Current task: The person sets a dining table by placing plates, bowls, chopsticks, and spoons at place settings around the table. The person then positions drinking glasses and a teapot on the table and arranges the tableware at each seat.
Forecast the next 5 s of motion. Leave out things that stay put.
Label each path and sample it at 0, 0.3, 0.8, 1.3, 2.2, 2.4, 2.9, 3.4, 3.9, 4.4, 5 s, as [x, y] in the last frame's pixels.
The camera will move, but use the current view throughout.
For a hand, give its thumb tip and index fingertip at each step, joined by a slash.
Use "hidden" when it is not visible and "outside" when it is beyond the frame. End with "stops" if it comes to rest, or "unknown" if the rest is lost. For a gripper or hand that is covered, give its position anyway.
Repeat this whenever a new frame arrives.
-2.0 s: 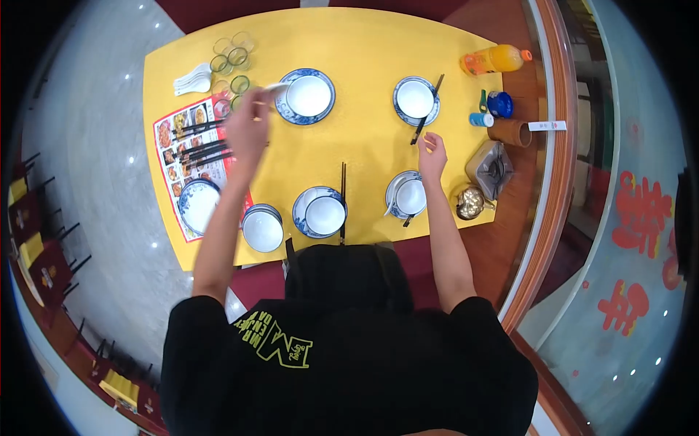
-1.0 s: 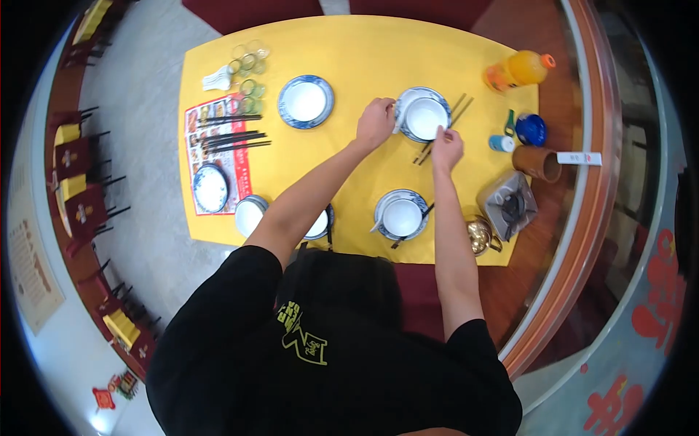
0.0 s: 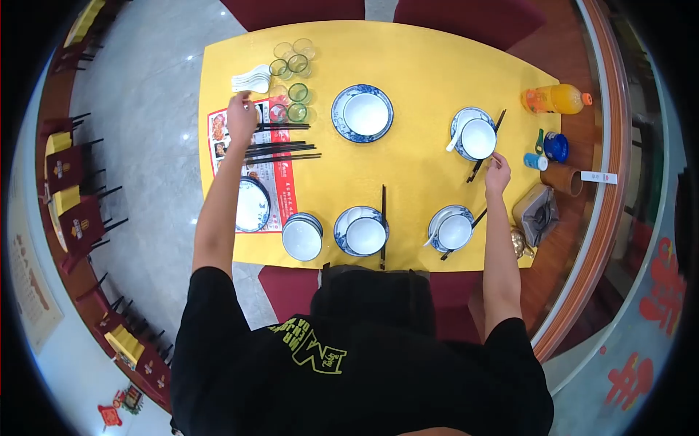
white ceramic spoon: hidden hidden [239, 82] [337, 115] [334, 127] stops
pair of black chopsticks: hidden hidden hidden hidden hidden hidden [283, 153] [290, 157] [363, 172] [383, 172] [386, 117]
left hand: [250, 99]/[249, 94] [255, 87]/[250, 81] [233, 89]/[231, 90] [336, 124]/[330, 122] [265, 153]/[265, 143] [266, 151]/[267, 145] [266, 154]/[268, 149] [268, 155]/[274, 150] [352, 173]/[360, 165] [370, 170]/[375, 161] [374, 156]/[372, 155]
right hand: [492, 159]/[492, 153] [489, 165]/[489, 162] [460, 150]/[460, 146] [378, 123]/[389, 112] [376, 153]/[385, 135] [382, 165]/[387, 151] [409, 182]/[409, 174] [410, 190]/[412, 183] [396, 195]/[404, 175] [381, 170]/[381, 163] [384, 109]/[390, 109]

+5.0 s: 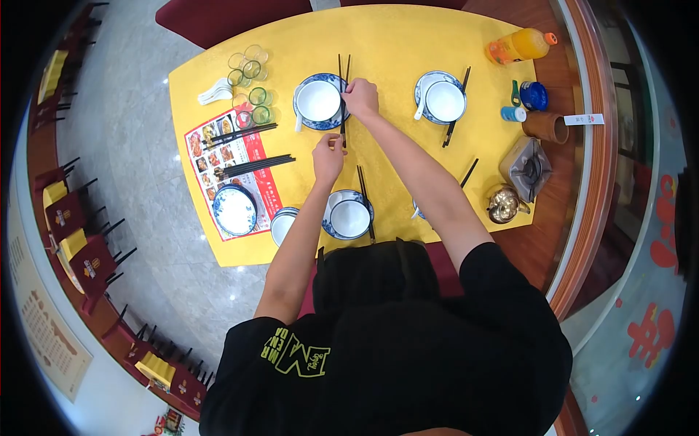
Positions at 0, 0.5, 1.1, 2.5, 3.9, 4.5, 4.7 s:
yellow-green drinking glass: [245, 119] [245, 119] [243, 116] [347, 182] stops
green drinking glass: [259, 97] [259, 97] [259, 97] [259, 97] [425, 166] stops
green drinking glass: [261, 114] [261, 114] [261, 114] [261, 114] [261, 114] [263, 115] [274, 97]
clear drinking glass: [241, 102] [241, 102] [241, 102] [241, 101] [371, 78] stops
left hand: [341, 139]/[340, 139] [325, 167]/[322, 159] [254, 122]/[234, 112] [244, 108]/[234, 89] [376, 90]/[373, 64] [269, 119]/[256, 103] [288, 103]/[271, 87]
right hand: [343, 92]/[349, 91] [355, 110]/[349, 106] [390, 197]/[387, 191] [358, 153]/[358, 147] [427, 178]/[431, 159] [418, 177]/[432, 157] [431, 177]/[440, 164]

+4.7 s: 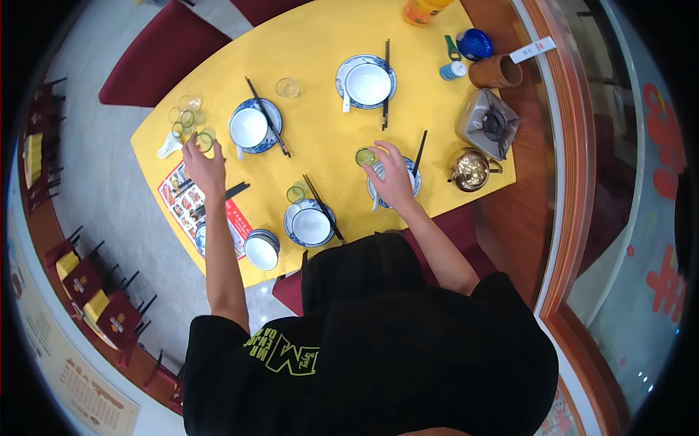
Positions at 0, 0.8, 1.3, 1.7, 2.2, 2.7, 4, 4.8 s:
green drinking glass: [365, 157] [365, 157] [365, 158] [378, 141] [414, 141] stops
green drinking glass: [204, 141] [411, 66] stops
golden metal teapot: [471, 170] [471, 170] [471, 170] [470, 172] [467, 177] [458, 176] [455, 183] [342, 222]
golden teapot lid: [472, 169] [472, 169] [472, 169] [472, 169] [469, 177] [459, 174] [456, 182] [340, 220]
left hand: [216, 142]/[198, 134] [416, 78]/[417, 55] [377, 171]/[369, 148] [388, 152]/[380, 132] [420, 152]/[414, 133] [453, 209]/[455, 184] [446, 221]/[451, 194] [341, 260]/[331, 241]
right hand: [365, 167]/[371, 151] [479, 194]/[483, 187] [493, 175]/[497, 166] [484, 181]/[487, 194] [484, 189]/[480, 202] [471, 180]/[468, 195] [473, 187]/[466, 197] [363, 220]/[371, 233]

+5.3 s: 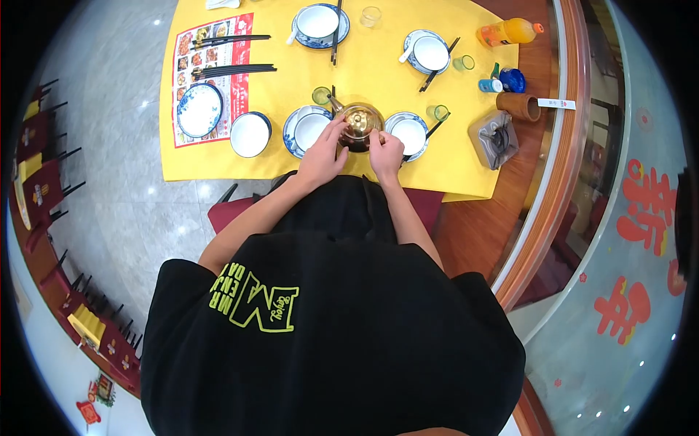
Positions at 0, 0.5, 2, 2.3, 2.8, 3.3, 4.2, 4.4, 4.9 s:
golden metal teapot: [358, 125] [360, 125] [392, 44] [392, 46] [411, 34] [489, 87] [488, 99] [487, 101] [491, 116]
golden teapot lid: [359, 120] [361, 120] [392, 41] [392, 42] [413, 31] [491, 84] [489, 97] [488, 99] [494, 115]
left hand: [346, 149]/[346, 124] [346, 146]/[346, 125] [386, 52]/[383, 30] [386, 55]/[383, 33] [406, 48]/[406, 22] [485, 99]/[493, 77] [484, 100]/[485, 88] [485, 104]/[486, 89] [493, 124]/[501, 109]
right hand: [374, 128]/[375, 143] [376, 129]/[378, 143] [402, 47]/[397, 61] [402, 50]/[397, 63] [425, 46]/[415, 55] [501, 102]/[489, 110] [496, 107]/[490, 116] [494, 110]/[488, 118] [505, 134]/[497, 145]

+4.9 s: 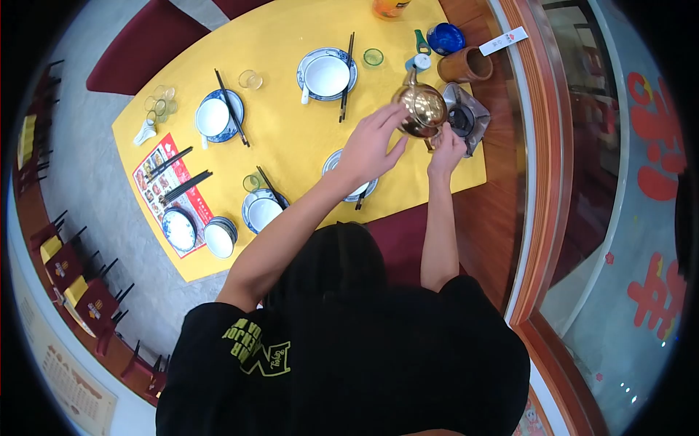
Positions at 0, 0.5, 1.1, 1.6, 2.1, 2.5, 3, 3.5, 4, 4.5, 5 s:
golden metal teapot: [421, 110] [416, 167] [408, 168] [406, 172] [406, 172] [406, 172] [406, 172] [406, 172] [408, 169] [381, 172] [283, 137]
golden teapot lid: [423, 107] [418, 166] [409, 166] [407, 167] [407, 172] [407, 172] [312, 165] [299, 173] stops
left hand: [404, 138]/[406, 111] [326, 250]/[327, 245] [277, 226]/[263, 232] [269, 225]/[266, 227] [266, 220]/[262, 219] [264, 223]/[266, 221] [263, 226]/[262, 223] [255, 227]/[266, 223] [249, 226]/[264, 222] [255, 225]/[254, 227] [261, 192]/[237, 181]
right hand: [446, 123]/[441, 143] [440, 186]/[434, 200] [426, 188]/[426, 189] [396, 186]/[418, 162] [410, 183]/[418, 169] [414, 181]/[417, 171] [317, 175]/[317, 166] [315, 180]/[311, 165] [433, 175]/[426, 185] [427, 165]/[421, 179] [303, 109]/[311, 128]

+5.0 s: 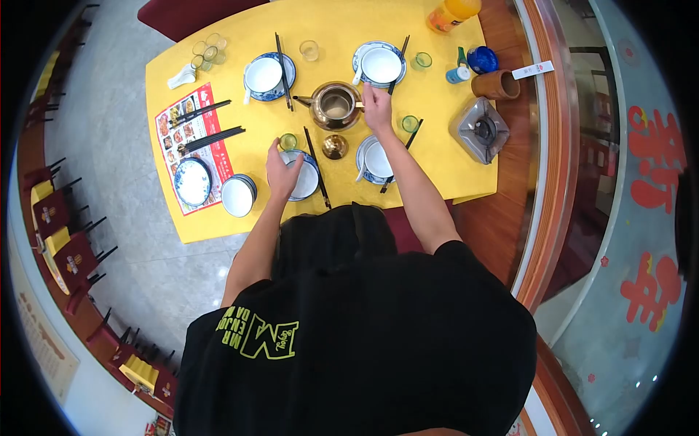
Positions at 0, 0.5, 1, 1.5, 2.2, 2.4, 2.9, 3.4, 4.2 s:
yellow-green drinking glass: [288, 142] [286, 141] [320, 114] [331, 109] [329, 110] [301, 124] [277, 135] [317, 117] [427, 119]
green drinking glass: [410, 123] [410, 123] [408, 122] [404, 120] [356, 116] [349, 113] [335, 109] [346, 108] hidden
left hand: [298, 154]/[276, 139] [297, 146]/[281, 136] [323, 123]/[314, 103] [330, 121]/[322, 100] [324, 121]/[314, 104] [310, 132]/[296, 114] [286, 141]/[273, 126] [329, 129]/[313, 109] [414, 125]/[422, 103]
right hand: [367, 83]/[368, 102] [357, 97]/[359, 102] [399, 127]/[409, 108] [393, 126]/[408, 109] [344, 127]/[359, 102] [335, 123]/[359, 103] [337, 119]/[336, 101] [340, 118]/[352, 95] [441, 121]/[454, 115]

